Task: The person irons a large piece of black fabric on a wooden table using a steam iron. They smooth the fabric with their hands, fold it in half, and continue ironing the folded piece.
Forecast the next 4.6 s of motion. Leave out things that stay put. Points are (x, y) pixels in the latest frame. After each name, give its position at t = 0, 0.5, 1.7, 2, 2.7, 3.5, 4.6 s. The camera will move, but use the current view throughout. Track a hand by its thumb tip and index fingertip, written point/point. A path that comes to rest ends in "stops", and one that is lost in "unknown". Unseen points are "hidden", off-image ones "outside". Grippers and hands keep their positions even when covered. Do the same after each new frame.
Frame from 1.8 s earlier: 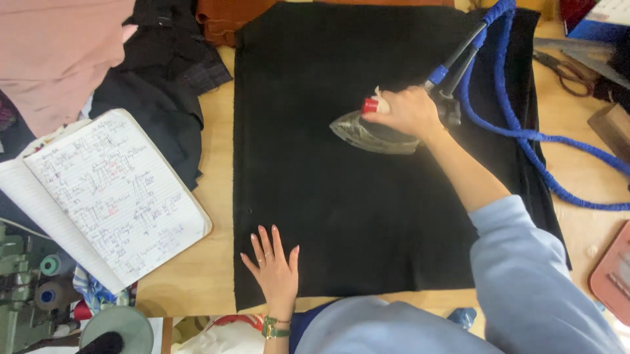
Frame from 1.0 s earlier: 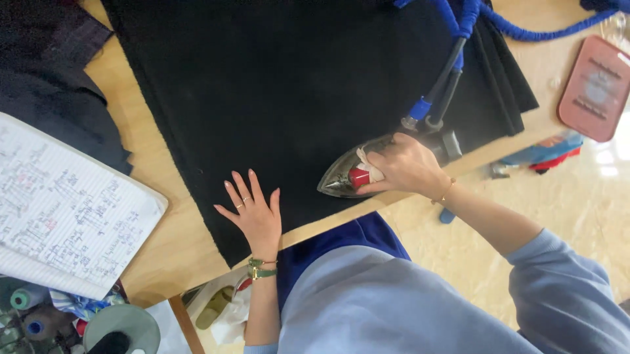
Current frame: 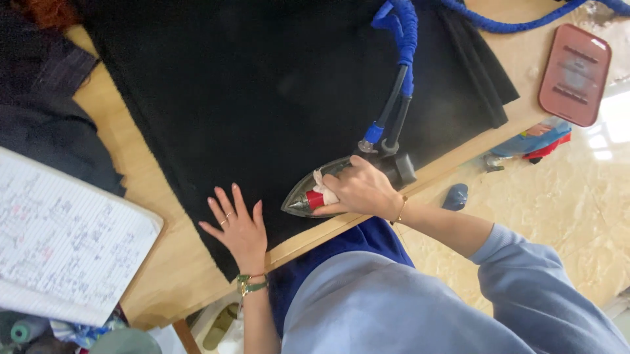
steam iron with red handle: (345, 187) (413, 97) (417, 82) (391, 76) (354, 68) (351, 65) (490, 114)
large black fabric: (285, 93) (285, 93) (285, 93) (285, 93) (296, 66) (310, 62) (310, 62)
blue wrapped steam hose: (472, 20) (472, 20) outside outside outside stops
left hand: (260, 202)/(235, 185) (263, 203)/(236, 187) (430, 89)/(408, 66) (405, 82)/(380, 69) (362, 67)/(338, 55) (366, 173)/(359, 164) (392, 161)/(382, 133)
right hand: (313, 218)/(333, 185) (382, 85)/(406, 70) (435, 7)/outside outside (438, 79)/(438, 52) (330, 85)/(333, 51) (473, 145)/(481, 116)

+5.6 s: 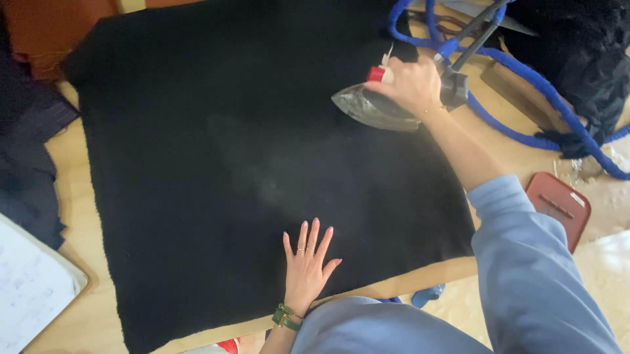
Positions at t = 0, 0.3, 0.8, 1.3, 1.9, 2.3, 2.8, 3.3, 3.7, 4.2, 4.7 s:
steam iron with red handle: (399, 96) (396, 80) (389, 129) (335, 155) (307, 96) (307, 93) (308, 120) (291, 223) (242, 157) (231, 130) (228, 125)
left hand: (341, 259)/(331, 227) (340, 259)/(330, 228) (337, 257)/(328, 227) (338, 258)/(328, 228) (338, 258)/(328, 228) (339, 258)/(328, 228) (324, 251)/(317, 235) (260, 271)/(247, 259) (261, 269)/(242, 254) (258, 264)/(231, 246) (256, 264)/(229, 246)
right hand: (367, 85)/(394, 68) (364, 65)/(394, 53) (360, 134)/(381, 111) (300, 165)/(315, 131) (267, 93)/(294, 71) (267, 89)/(293, 66) (270, 120)/(294, 95) (260, 242)/(268, 197) (205, 167)/(223, 138) (187, 132)/(212, 109) (188, 125)/(209, 103)

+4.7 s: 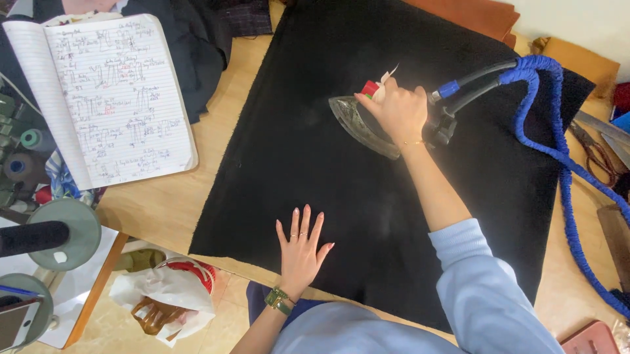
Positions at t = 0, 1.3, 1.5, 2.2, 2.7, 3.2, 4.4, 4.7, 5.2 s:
steam iron with red handle: (389, 118) (305, 160) (299, 156) (310, 180) (326, 119) (336, 100) (365, 121) (348, 101) (342, 86)
left hand: (333, 243)/(324, 214) (257, 211)/(235, 195) (256, 210)/(235, 195) (245, 174)/(245, 165) (233, 168)/(231, 171) (229, 169)/(229, 171) (286, 188)/(267, 165) stops
right hand: (360, 98)/(387, 91) (268, 163)/(288, 143) (260, 158)/(282, 140) (271, 186)/(294, 164) (290, 110)/(317, 95) (298, 83)/(327, 71) (331, 106)/(360, 98) (314, 84)/(344, 73) (307, 63)/(338, 54)

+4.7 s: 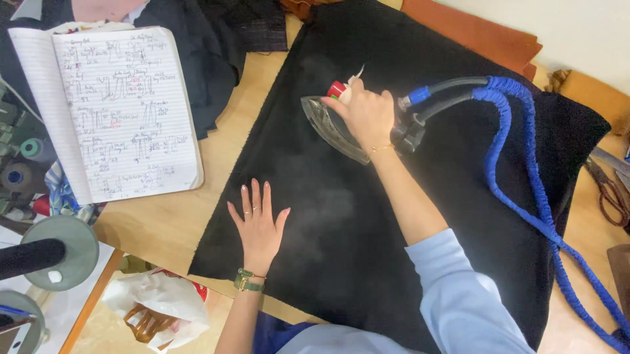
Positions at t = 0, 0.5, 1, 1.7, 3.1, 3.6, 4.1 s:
steam iron with red handle: (358, 123) (352, 106) (410, 140) (409, 255) (432, 315) (482, 236) (488, 185)
left hand: (290, 208)/(268, 181) (289, 208)/(269, 182) (288, 206)/(269, 182) (288, 208)/(268, 183) (315, 227)/(302, 199) (326, 229)/(314, 202) (323, 230)/(313, 203)
right hand: (324, 104)/(355, 94) (318, 82)/(350, 74) (381, 124)/(408, 115) (376, 255)/(403, 245) (398, 310)/(426, 305) (453, 216)/(485, 219) (464, 159)/(494, 162)

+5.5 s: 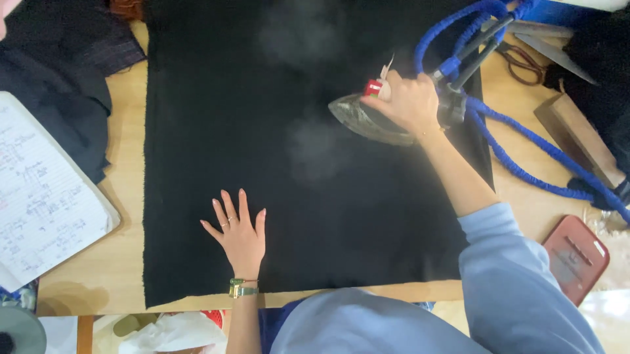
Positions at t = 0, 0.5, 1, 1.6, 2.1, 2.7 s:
steam iron with red handle: (394, 112) (443, 212) (462, 258) (454, 265) stops
left hand: (263, 209)/(242, 189) (264, 207)/(242, 187) (263, 206)/(241, 187) (262, 206)/(241, 188) (263, 207)/(241, 188) (267, 216)/(253, 197)
right hand: (364, 102)/(393, 87) (410, 224)/(436, 204) (432, 274)/(458, 257) (424, 281)/(451, 263) (424, 279)/(450, 262) (424, 283)/(454, 266)

